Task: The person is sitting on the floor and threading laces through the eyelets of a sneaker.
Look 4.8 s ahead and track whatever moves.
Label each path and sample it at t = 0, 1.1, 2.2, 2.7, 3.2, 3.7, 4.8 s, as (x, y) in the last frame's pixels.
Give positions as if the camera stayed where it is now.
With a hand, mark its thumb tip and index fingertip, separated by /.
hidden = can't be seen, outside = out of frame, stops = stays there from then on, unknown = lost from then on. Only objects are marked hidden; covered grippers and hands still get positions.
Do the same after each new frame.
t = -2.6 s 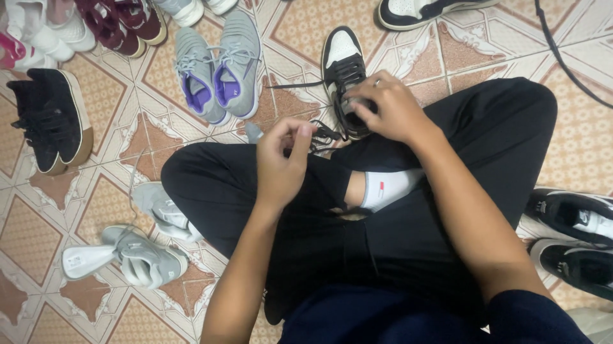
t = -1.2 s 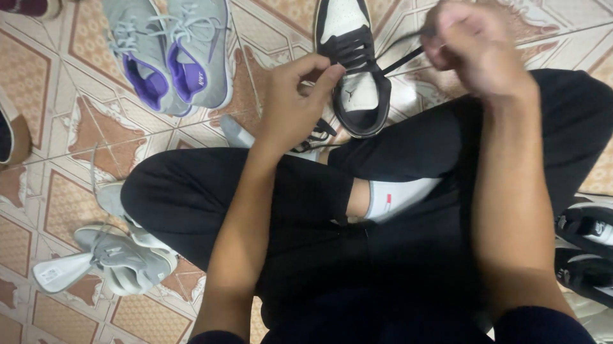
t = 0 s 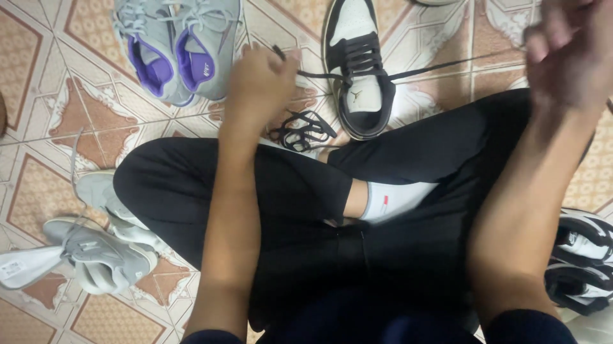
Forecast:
black and white sneaker: (357, 65) (363, 68) (364, 68) (362, 71) (363, 72) (362, 77) (365, 74)
black shoelace: (369, 75) (354, 79) (354, 80) (352, 83) (353, 83) (350, 90) (334, 84)
left hand: (295, 55)/(279, 86) (343, 104)/(343, 103) (342, 105)/(341, 95) (343, 106)/(342, 101) (346, 108)/(349, 94) (337, 103)/(347, 98) (305, 84)/(313, 81)
right hand: (596, 3)/(575, 1) (366, 100)/(366, 101) (364, 100)/(362, 99) (363, 101)/(361, 99) (361, 99)/(361, 99) (370, 102)/(370, 103) (364, 96)/(365, 103)

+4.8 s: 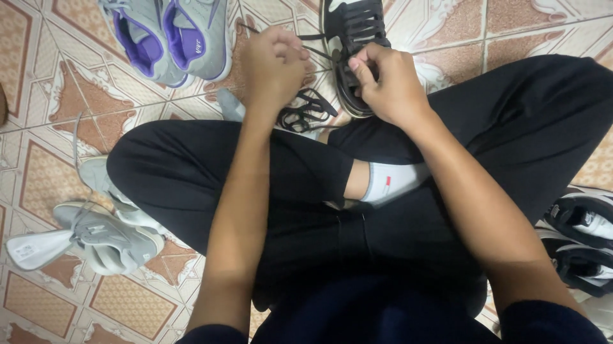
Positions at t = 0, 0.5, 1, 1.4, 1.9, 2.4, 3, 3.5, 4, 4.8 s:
black and white sneaker: (356, 40) (352, 42) (350, 49) (351, 49) (336, 39) (332, 37) (328, 37) (329, 40) (327, 40) (333, 36)
black shoelace: (324, 54) (342, 52) (344, 52) (342, 55) (318, 34) (313, 26) (320, 32) (320, 32) (325, 35) (327, 31)
left hand: (292, 55)/(300, 52) (327, 67)/(328, 55) (327, 68)/(328, 66) (313, 44)/(318, 48) (268, 17)/(266, 1) (291, 19)/outside (305, 27)/(309, 23) (296, 19)/(301, 16) (278, 17)/(302, 27) (313, 32)/(317, 27)
right hand: (355, 66)/(357, 73) (349, 69)/(355, 73) (355, 80)/(367, 75) (359, 63)/(368, 65) (345, 72)/(344, 64) (332, 75)/(336, 55) (332, 85)/(336, 75) (329, 74)/(337, 70) (340, 46)/(337, 33) (337, 38)/(334, 15)

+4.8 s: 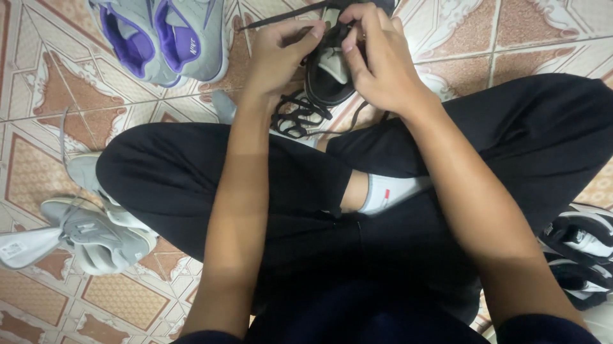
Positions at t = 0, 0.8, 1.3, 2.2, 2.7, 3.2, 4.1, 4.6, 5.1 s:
black and white sneaker: (341, 40) (339, 42) (336, 40) (336, 41) (346, 33) (362, 27) stops
black shoelace: (335, 33) (323, 40) (326, 38) (322, 32) (327, 35) (371, 35) (450, 46) (526, 85) (480, 96)
left hand: (319, 33)/(323, 27) (286, 10)/(286, 2) (276, 6)/outside (282, 3)/outside (273, 3)/(276, 2) (285, 13)/(286, 11) (380, 48)/(390, 35) (515, 110)/(498, 108) (484, 106)/(478, 111)
right hand: (346, 42)/(344, 18) (341, 58)/(338, 23) (349, 57)/(343, 25) (349, 38)/(335, 21) (362, 36)/(373, 29) (432, 47)/(448, 47) (535, 62)/(539, 59) (562, 67)/(577, 66) (434, 62)/(441, 44)

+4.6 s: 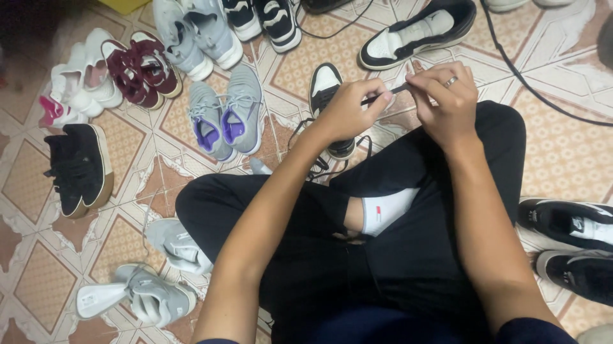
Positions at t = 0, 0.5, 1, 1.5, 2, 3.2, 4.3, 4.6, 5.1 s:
black and white sneaker: (329, 103) (329, 103) (321, 109) (317, 104) (316, 104) (318, 106) (313, 104) stops
black shoelace: (391, 92) (345, 85) (330, 116) (326, 110) (328, 111) stops
left hand: (385, 100)/(382, 104) (347, 87)/(351, 93) (327, 121)/(326, 125) (327, 118)/(327, 121) (328, 119)/(328, 121) (337, 120)/(333, 126) (334, 119)/(333, 124) (335, 120)/(334, 124) (336, 126)/(336, 125)
right hand: (411, 84)/(408, 78) (364, 106)/(366, 98) (342, 127)/(344, 122) (348, 121)/(345, 117) (346, 121)/(345, 118) (350, 123)/(357, 122) (342, 120)/(344, 117) stops

